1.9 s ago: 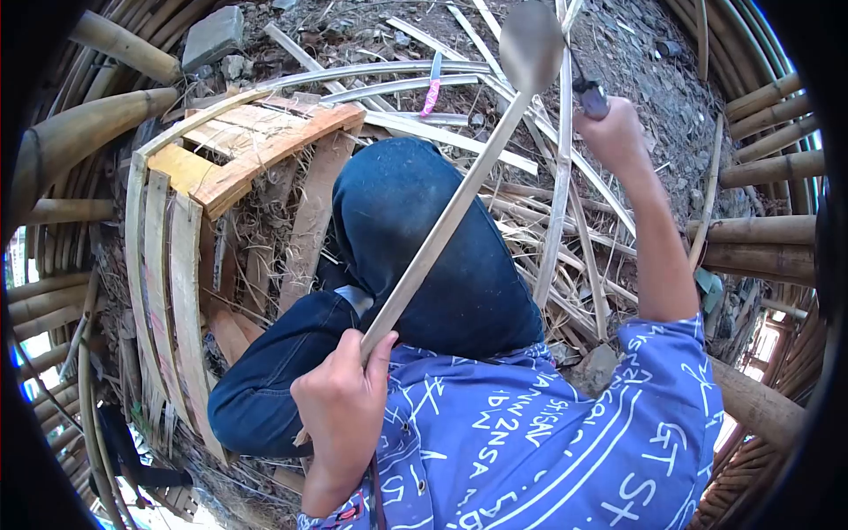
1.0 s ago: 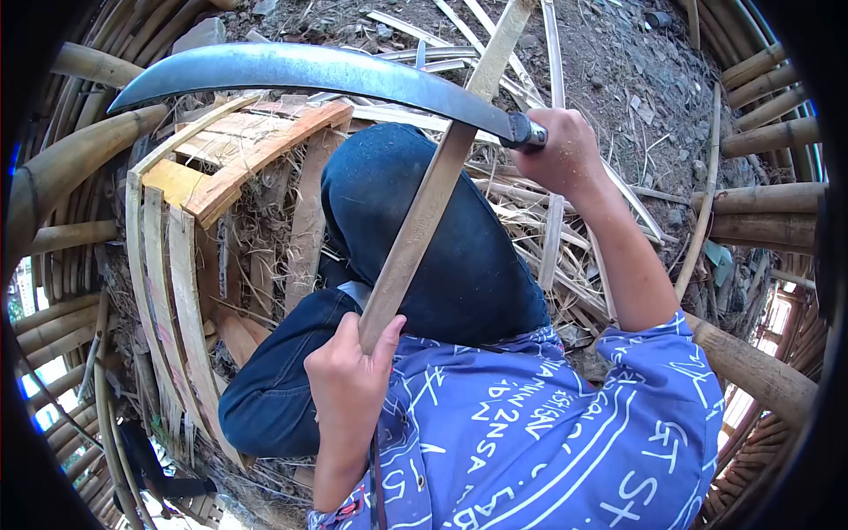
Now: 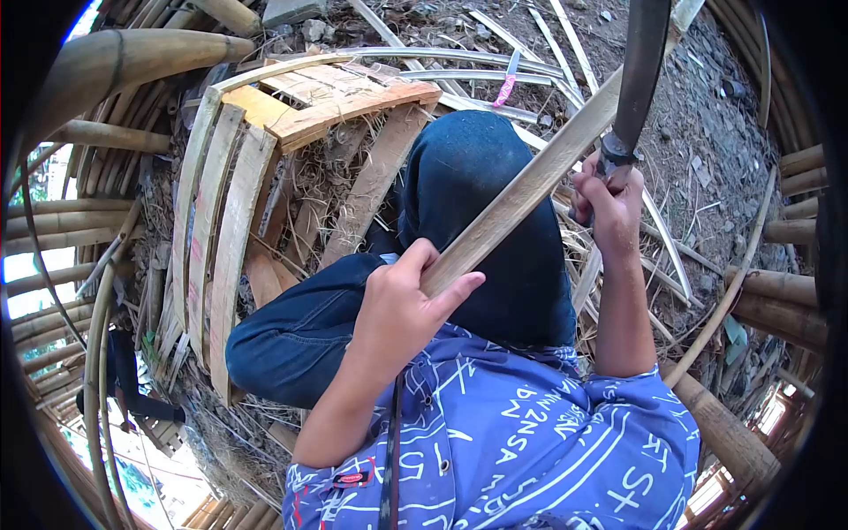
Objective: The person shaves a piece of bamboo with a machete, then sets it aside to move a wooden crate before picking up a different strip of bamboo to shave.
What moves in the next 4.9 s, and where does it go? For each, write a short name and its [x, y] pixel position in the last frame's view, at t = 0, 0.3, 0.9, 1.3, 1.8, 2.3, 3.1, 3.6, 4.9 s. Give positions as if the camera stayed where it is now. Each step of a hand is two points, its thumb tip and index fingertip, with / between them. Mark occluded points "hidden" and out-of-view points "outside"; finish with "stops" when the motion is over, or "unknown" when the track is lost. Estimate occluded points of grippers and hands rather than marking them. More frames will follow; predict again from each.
machete with dark handle: [641, 66] [651, 59] [670, 29] [645, 23] [380, 96] [496, 97] [632, 61] [548, 129] [593, 101]
long flat bamboo strip: [546, 170] [543, 168] [570, 122] [526, 132] [513, 177] [528, 199] [525, 190] [536, 183] [551, 171]
left hand: [478, 273]/[434, 274] [491, 267]/[455, 273] [495, 267]/[473, 273] [429, 294]/[393, 293] [468, 265]/[423, 254] [509, 247]/[468, 244] [488, 258]/[454, 262] [499, 246]/[461, 247] [487, 263]/[447, 264]
right hand: [575, 167]/[581, 181] [561, 165]/[570, 186] [550, 158]/[553, 165] [564, 179]/[581, 204] [531, 251]/[537, 240] [560, 229]/[564, 220] [627, 137]/[630, 147] [570, 214]/[572, 213] [601, 188]/[608, 196]

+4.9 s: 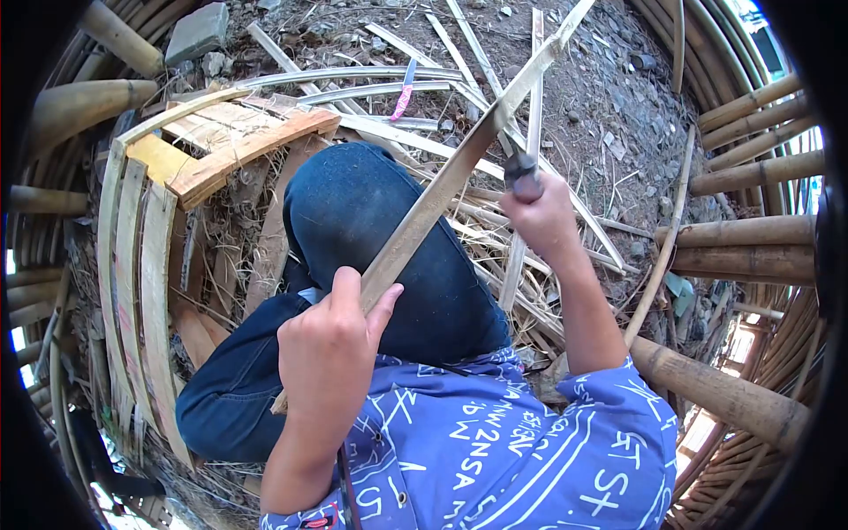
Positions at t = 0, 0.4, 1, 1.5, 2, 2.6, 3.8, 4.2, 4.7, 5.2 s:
machete with dark handle: [490, 99] [523, 51] [504, 55] [535, 53] [459, 47] [409, 90] [414, 54] [569, 66] [368, 94] [471, 75]
long flat bamboo strip: [448, 183] [445, 182] [452, 188] [443, 185] [431, 187] [414, 192] [387, 243] [393, 255] [396, 245] [388, 260]
left hand: [396, 291]/[355, 301] [385, 298]/[345, 313] [374, 339]/[339, 350] [317, 387]/[283, 400] [295, 398]/[264, 413] [287, 418]/[252, 431] [245, 464]/[218, 469] [237, 479]/[206, 476] [252, 476]/[236, 484] [249, 484]/[225, 489]
right hand: [508, 187]/[517, 193] [540, 145]/[542, 151] [549, 149]/[552, 155] [549, 153]/[551, 159] [544, 171]/[544, 175] [533, 164]/[535, 163] [507, 158]/[513, 164] [543, 143]/[547, 155] [489, 227]/[496, 231] [506, 159]/[512, 165]

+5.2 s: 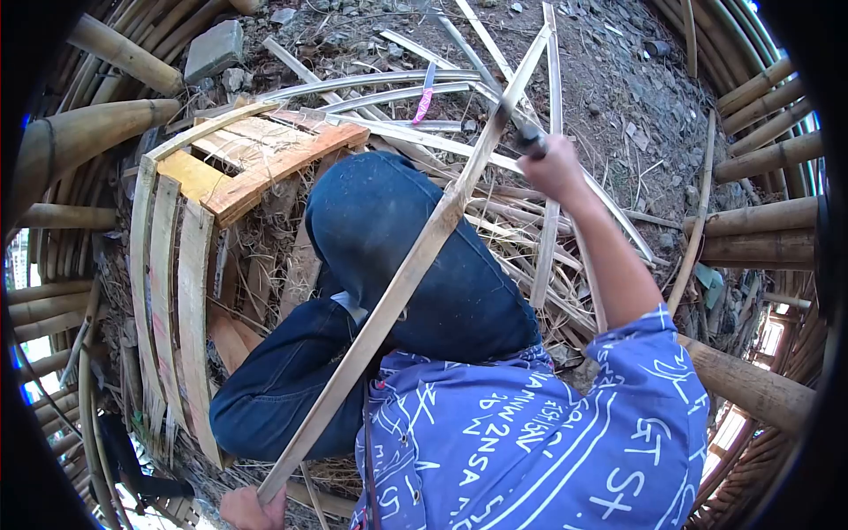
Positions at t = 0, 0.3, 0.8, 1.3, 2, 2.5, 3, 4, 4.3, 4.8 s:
machete with dark handle: [485, 76] [562, 68] [586, 56] [617, 62] [374, 87] [483, 53] [563, 43] [336, 135] [378, 71] [572, 41]
long flat bamboo strip: [417, 261] [423, 264] [437, 261] [452, 216] [449, 201] [428, 217] [427, 221] [429, 221] [427, 229] [442, 222]
left hand: [279, 480]/[255, 485] [292, 476]/[264, 486] [325, 454]/[279, 438] [413, 346]/[373, 350] [412, 308]/[370, 332] [397, 334]/[362, 362] [373, 362]/[338, 389] [391, 344]/[357, 367] [388, 352]/[352, 377] [380, 355]/[346, 373]
right hand: [526, 157]/[533, 162] [545, 139]/[550, 151] [519, 121]/[510, 121] [532, 109]/[533, 119] [508, 201]/[509, 199] [522, 128]/[527, 132] [556, 90]/[559, 100] [509, 177]/[517, 174] [526, 134]/[535, 137] [557, 98]/[565, 113]

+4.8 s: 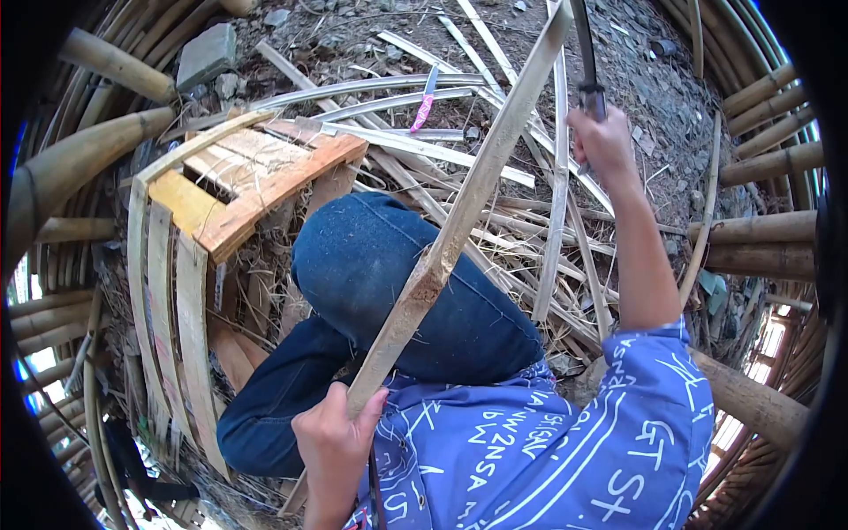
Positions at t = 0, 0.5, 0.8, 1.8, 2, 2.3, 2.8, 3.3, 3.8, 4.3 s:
machete with dark handle: [586, 53] [390, 92] [367, 109] [506, 44] [544, 63] [559, 97] [561, 79] [563, 78] [631, 74] [374, 88]
long flat bamboo strip: [444, 254] [436, 257] [434, 258] [433, 268] [429, 273] [415, 222] [431, 236] [325, 228] [386, 237] [415, 267]
left hand: [382, 391]/[349, 408] [381, 387]/[349, 411] [386, 393]/[352, 415] [378, 407]/[344, 427] [368, 428]/[333, 444] [336, 428]/[315, 441] [342, 427]/[312, 441] [301, 443]/[287, 439] [306, 443]/[286, 446] [335, 440]/[298, 460]
right hand: [568, 116]/[575, 131] [529, 208]/[537, 195] [535, 176]/[537, 176] [549, 95]/[559, 103] [553, 84]/[565, 86] [560, 111]/[570, 113] [551, 172]/[562, 185] [550, 184]/[560, 192] [575, 172]/[583, 186] [516, 205]/[525, 199]

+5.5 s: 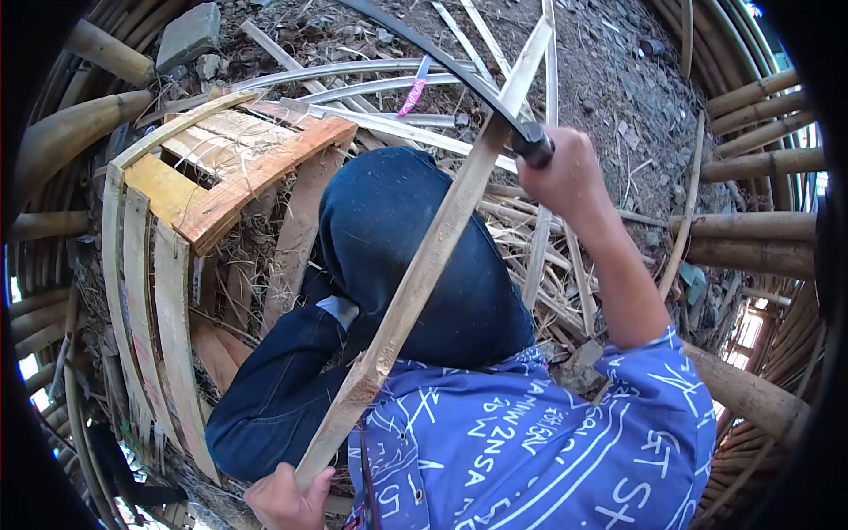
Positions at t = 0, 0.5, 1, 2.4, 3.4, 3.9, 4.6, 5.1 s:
machete with dark handle: [437, 56] [506, 47] [542, 49] [360, 55] [632, 78] [322, 204] [375, 62] [327, 153]
long flat bamboo strip: [432, 258] [422, 273] [423, 267] [397, 237] [395, 253] [379, 239] [381, 241] [373, 242]
left hand: [330, 468]/[301, 479] [324, 492]/[297, 506] [318, 485]/[287, 498] [333, 488]/[328, 489] [322, 481]/[304, 485] [336, 467]/[320, 470] stops
right hand: [531, 145]/[533, 145] [551, 101]/[556, 106] [566, 105]/[571, 109] [518, 122]/[521, 123] [553, 159]/[557, 170] [514, 225]/[528, 212] [520, 213]/[535, 202] [522, 172]/[532, 160]

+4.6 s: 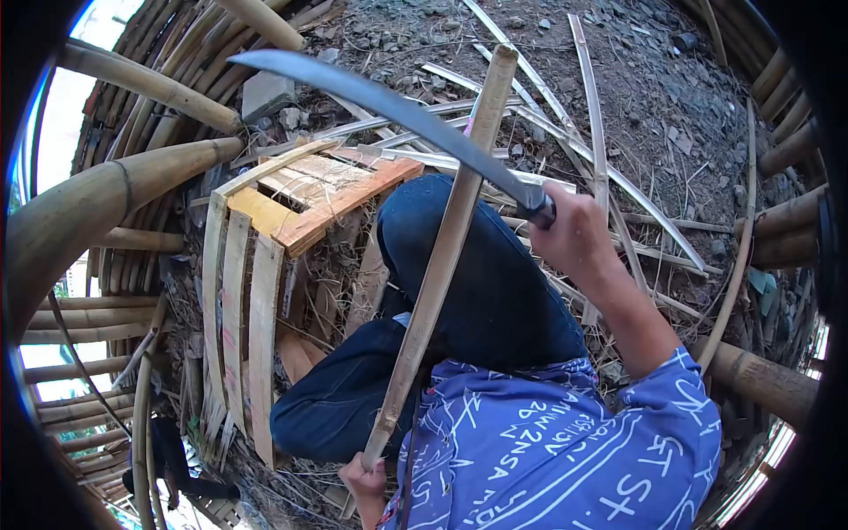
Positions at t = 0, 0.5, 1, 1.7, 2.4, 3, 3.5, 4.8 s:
machete with dark handle: [404, 113] [379, 181] [419, 54] [395, 61] [375, 121] [537, 77] [354, 129] [563, 46]
long flat bamboo strip: [444, 258] [437, 260] [441, 260] [441, 258] [438, 260] [426, 249] [454, 248] [480, 249]
right hand: [538, 215]/[548, 204] [534, 181]/[541, 169] [540, 145]/[545, 134] [528, 145]/[530, 139] [530, 144]/[539, 139] [553, 168]/[558, 171] [533, 199]/[536, 190] [575, 69]/[581, 63]

